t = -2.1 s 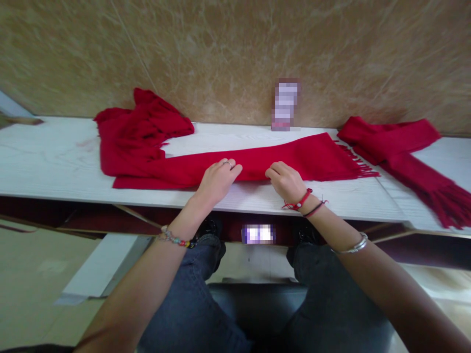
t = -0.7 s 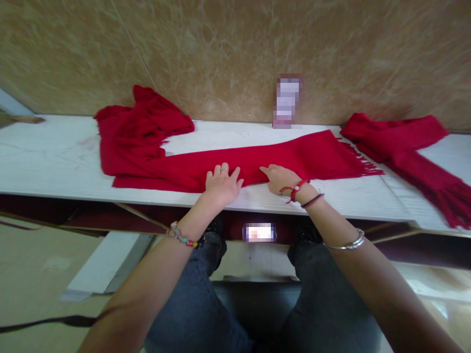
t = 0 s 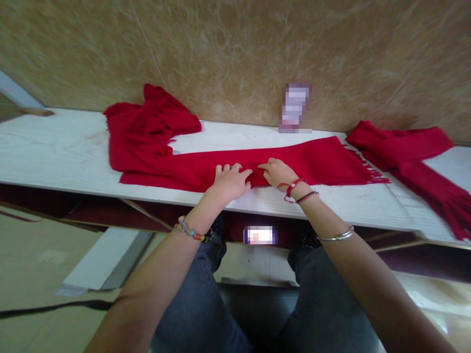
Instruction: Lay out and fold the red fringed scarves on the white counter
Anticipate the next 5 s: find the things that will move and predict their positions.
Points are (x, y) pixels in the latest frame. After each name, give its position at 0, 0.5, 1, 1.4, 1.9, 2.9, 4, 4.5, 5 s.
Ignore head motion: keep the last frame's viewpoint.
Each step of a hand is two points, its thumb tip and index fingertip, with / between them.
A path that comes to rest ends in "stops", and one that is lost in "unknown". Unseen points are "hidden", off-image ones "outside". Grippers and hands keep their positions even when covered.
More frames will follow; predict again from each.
left hand: (250, 181)/(249, 172) (248, 187)/(230, 161) (244, 171)/(232, 159) unknown
right hand: (265, 171)/(257, 167) (263, 167)/(258, 162) (251, 167)/(247, 163) (249, 163)/(246, 156) (252, 163)/(250, 154) (269, 176)/(268, 163) (290, 179)/(283, 180) (292, 179)/(288, 183) (294, 185)/(282, 182)

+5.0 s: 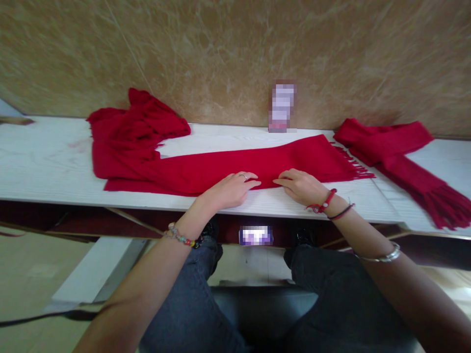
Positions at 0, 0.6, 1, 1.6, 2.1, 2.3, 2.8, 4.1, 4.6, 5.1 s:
left hand: (245, 188)/(261, 184) (251, 190)/(257, 183) (248, 186)/(252, 173) (242, 181)/(252, 180) (245, 177)/(249, 179) (244, 174)/(249, 177) (240, 185)/(255, 184) (246, 178)/(251, 170) (246, 178)/(246, 166) (246, 177)/(247, 166)
right hand: (284, 185)/(273, 182) (271, 174)/(264, 166) (264, 179)/(261, 166) (282, 181)/(269, 177) (278, 174)/(274, 177) (281, 174)/(276, 176) (283, 183)/(273, 184) (267, 173)/(261, 168) (263, 170)/(258, 163) (259, 167)/(256, 162)

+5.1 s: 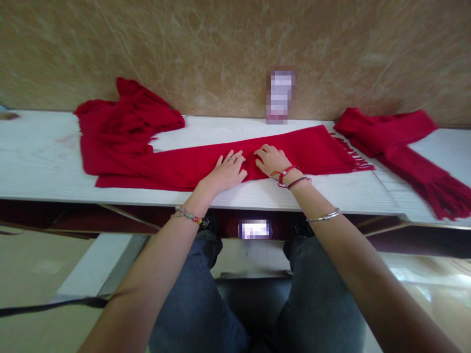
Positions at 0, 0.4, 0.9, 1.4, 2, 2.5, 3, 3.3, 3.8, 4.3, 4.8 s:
left hand: (243, 170)/(244, 159) (246, 168)/(243, 155) (245, 165)/(237, 151) (240, 151)/(235, 144) (253, 171)/(252, 156) (245, 173)/(251, 163) (238, 177)/(239, 161) (234, 174)/(234, 160) (231, 172)/(231, 160) (229, 171)/(228, 158) unknown
right hand: (257, 160)/(254, 155) (255, 161)/(252, 151) (249, 153)/(250, 145) (249, 151)/(249, 142) (264, 147)/(265, 139) (258, 146)/(259, 136) (267, 170)/(266, 157) (260, 170)/(260, 154) (266, 173)/(264, 157) (254, 171)/(253, 153) (263, 174)/(259, 162)

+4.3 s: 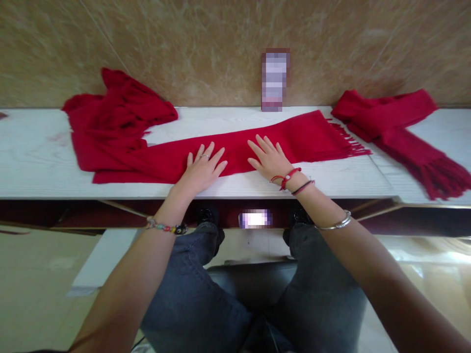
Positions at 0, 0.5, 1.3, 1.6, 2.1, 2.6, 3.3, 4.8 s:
red fringed scarf: (235, 153) (235, 153) (235, 153) (235, 153) (235, 153) (235, 153) (236, 153) (234, 134)
right hand: (250, 161)/(249, 143) (259, 163)/(255, 152) (261, 162)/(257, 150) (267, 160)/(264, 146) (262, 167)/(262, 153) (260, 168)/(262, 152) (251, 169)/(240, 167) (299, 115)/(294, 122)

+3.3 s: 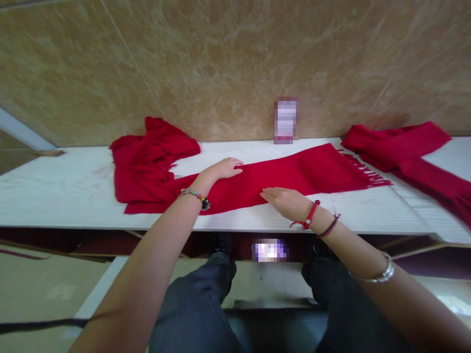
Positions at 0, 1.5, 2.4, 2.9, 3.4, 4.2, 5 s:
red fringed scarf: (254, 182) (255, 166) (262, 171) (244, 179) (247, 173) (242, 186) (239, 186)
left hand: (241, 170)/(243, 166) (282, 122)/(286, 116) (330, 163)/(328, 152) (272, 185)/(270, 166) (222, 178)/(238, 167) (258, 199)/(277, 189) unknown
right hand: (270, 200)/(259, 196) (316, 152)/(311, 157) (350, 181)/(337, 171) (316, 186)/(303, 177) (318, 177)/(304, 171) (323, 191)/(305, 190) (301, 162)/(293, 154)

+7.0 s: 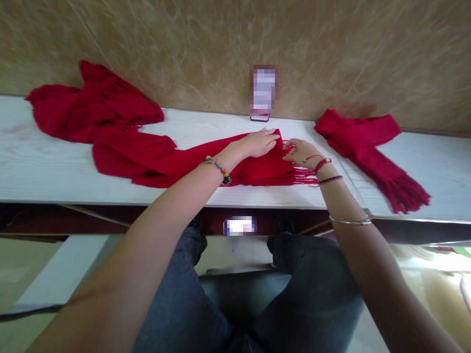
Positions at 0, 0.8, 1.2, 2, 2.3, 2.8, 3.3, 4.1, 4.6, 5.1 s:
red fringed scarf: (202, 160) (219, 157) (237, 158) (257, 158) (259, 156) (260, 156) (264, 159) (247, 160) (242, 155) (241, 159)
left hand: (273, 143)/(279, 138) (289, 144)/(293, 137) (244, 156)/(247, 142) (193, 162)/(201, 146) (191, 163)/(192, 141) (202, 165)/(216, 157) (204, 148)/(210, 143) (124, 107)/(115, 92) unknown
right hand: (284, 158)/(280, 149) (287, 166)/(291, 163) (283, 152)/(284, 147) (262, 170)/(258, 156) (244, 178)/(232, 167) (266, 179)/(251, 170) (253, 145)/(247, 141) (261, 146)/(260, 138) (263, 151)/(264, 135) (266, 150)/(265, 134)

